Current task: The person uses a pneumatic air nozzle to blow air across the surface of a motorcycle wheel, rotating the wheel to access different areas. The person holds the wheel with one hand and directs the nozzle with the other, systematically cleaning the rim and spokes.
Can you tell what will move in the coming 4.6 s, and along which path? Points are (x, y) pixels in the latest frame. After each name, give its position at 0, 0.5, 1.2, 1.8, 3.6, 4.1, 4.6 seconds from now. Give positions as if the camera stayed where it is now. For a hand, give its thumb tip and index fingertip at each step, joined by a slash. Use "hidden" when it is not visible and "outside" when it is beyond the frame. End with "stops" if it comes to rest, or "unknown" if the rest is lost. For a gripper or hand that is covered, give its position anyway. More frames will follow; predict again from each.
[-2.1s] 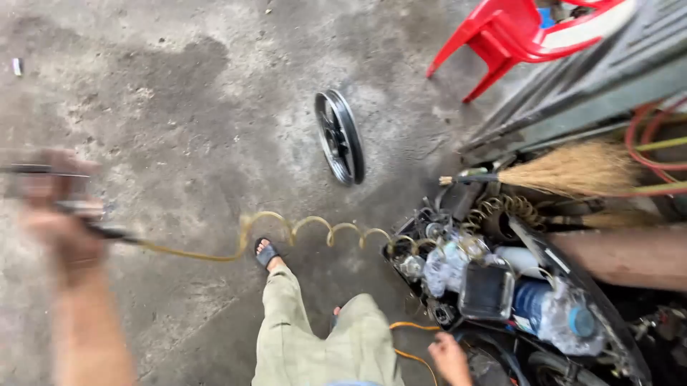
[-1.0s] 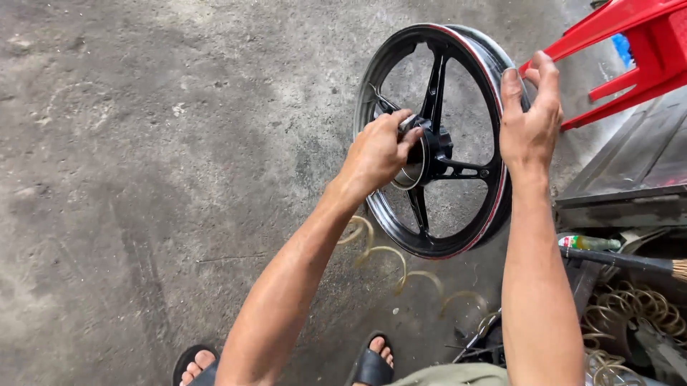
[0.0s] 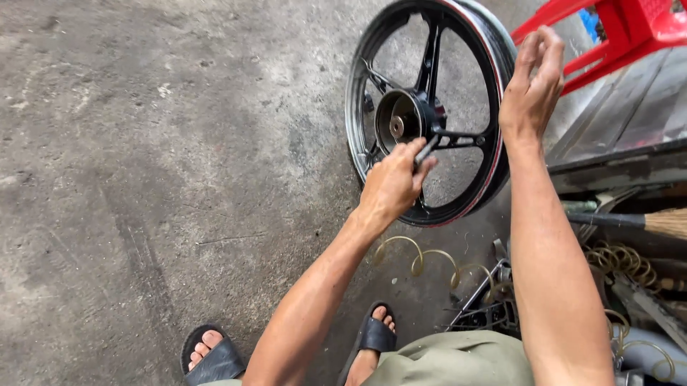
black motorcycle wheel rim: (427, 114) (428, 126) (417, 135) (433, 128) (457, 114) (455, 116) (452, 118)
metal air nozzle with coiled hose: (423, 153) (427, 169) (420, 216) (388, 192) (392, 152) (418, 109) (412, 124)
left hand: (434, 161)/(426, 141) (444, 176)/(449, 159) (433, 224)/(432, 217) (402, 192)/(394, 176) (403, 157)/(392, 137) (432, 116)/(418, 96) (427, 132)/(423, 124)
right hand: (535, 40)/(532, 33) (510, 132)/(536, 113) (498, 156)/(528, 135) (494, 126)/(517, 105) (475, 84)/(484, 93) unknown

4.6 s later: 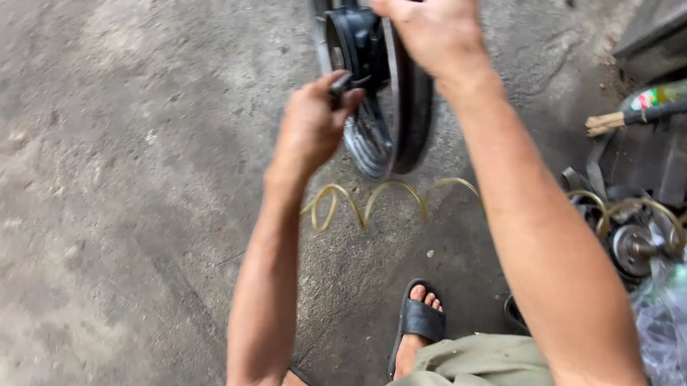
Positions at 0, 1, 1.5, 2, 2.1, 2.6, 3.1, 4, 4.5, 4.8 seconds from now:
black motorcycle wheel rim: (374, 64) hidden hidden (363, 55) (363, 55) (364, 57) (372, 50) (385, 37) (368, 29) (348, 31)
metal air nozzle with coiled hose: (339, 89) (345, 159) (335, 181) (342, 152) (337, 137) (334, 133) (340, 143) (310, 171) (315, 142) (277, 60)
left hand: (358, 93)/(356, 82) (357, 167)/(350, 156) (348, 185)/(348, 191) (349, 150)/(348, 151) (344, 137)/(341, 133) (341, 129)/(332, 118) (351, 149)/(347, 127) (320, 171)/(325, 155) (325, 144)/(331, 116) (291, 71)/(305, 36)

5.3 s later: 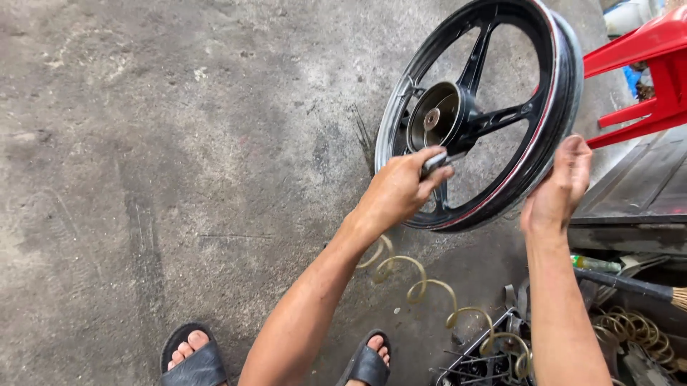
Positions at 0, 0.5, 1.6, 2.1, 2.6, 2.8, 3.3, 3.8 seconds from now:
black motorcycle wheel rim: (474, 116) (490, 124) (501, 124) (500, 125) (499, 119) (500, 118) (511, 120) (509, 121)
metal air nozzle with coiled hose: (435, 163) (482, 81) (489, 58) (489, 100) (469, 83) (456, 65) (465, 60) (442, 71)
left hand: (452, 171)/(447, 156) (493, 88)/(482, 79) (498, 67)/(485, 58) (491, 114)/(506, 76) (473, 94)/(478, 59) (464, 74)/(458, 50) (474, 69)/(469, 41) (451, 77)/(444, 63)
right hand: (576, 141)/(570, 133) (528, 119)/(590, 103) (537, 131)/(590, 115) (536, 131)/(589, 113) (535, 136)/(589, 117) (532, 143)/(588, 123) stops

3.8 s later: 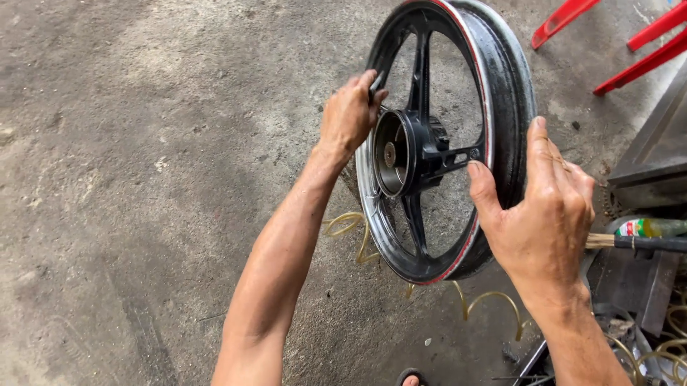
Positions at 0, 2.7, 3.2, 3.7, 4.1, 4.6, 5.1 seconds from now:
black motorcycle wheel rim: (438, 144) hidden hidden hidden (430, 160) (442, 152) (434, 145)
metal air nozzle with coiled hose: (375, 86) (350, 181) (345, 153) (363, 132) (353, 220) (364, 186) (336, 164)
left hand: (385, 91)/(376, 76) (368, 185)/(368, 179) (359, 158)/(364, 157) (370, 136)/(369, 130) (364, 223)/(358, 202) (378, 191)/(367, 171) (350, 163)/(352, 144)

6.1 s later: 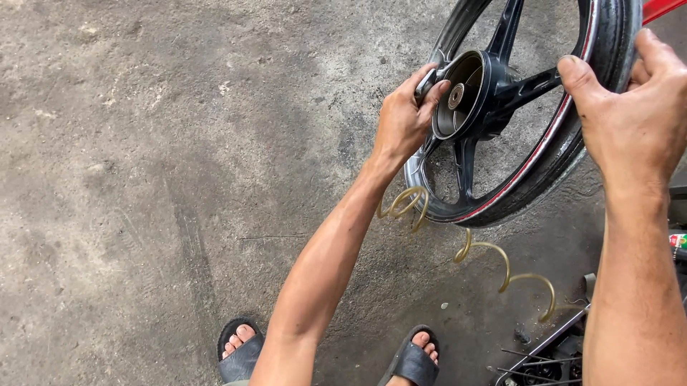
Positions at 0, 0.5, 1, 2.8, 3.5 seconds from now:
black motorcycle wheel rim: (510, 94) (506, 97) (506, 94) (517, 119) (529, 118)
metal air nozzle with coiled hose: (427, 84) (383, 145) (412, 114) (399, 160) (400, 164)
left hand: (442, 91)/(433, 66) (395, 149)/(398, 151) (424, 122)/(421, 121) (409, 162)/(409, 158) (411, 170)/(407, 169)
right hand: (561, 59)/(632, 39) (572, 58)/(645, 36) (573, 60)/(645, 37) (640, 144)/(669, 156) (645, 135)/(678, 115)

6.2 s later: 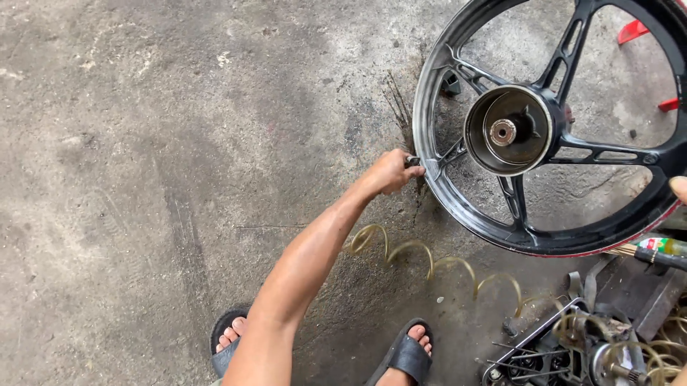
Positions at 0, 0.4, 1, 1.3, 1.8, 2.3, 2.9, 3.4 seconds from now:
black motorcycle wheel rim: hidden (549, 125) (576, 131) (582, 128) (582, 128) (588, 137) (570, 75) (598, 95)
metal air nozzle with coiled hose: (412, 162) (412, 161) (487, 30) (550, 116) (567, 174) (429, 231) (359, 148) (458, 77)
left hand: (421, 175)/(411, 180) (423, 169)/(421, 166) (516, 36)/(505, 6) (586, 134)/(590, 104) (595, 198)/(598, 170) (422, 250)/(441, 221) (376, 154)/(371, 123) (474, 74)/(468, 95)

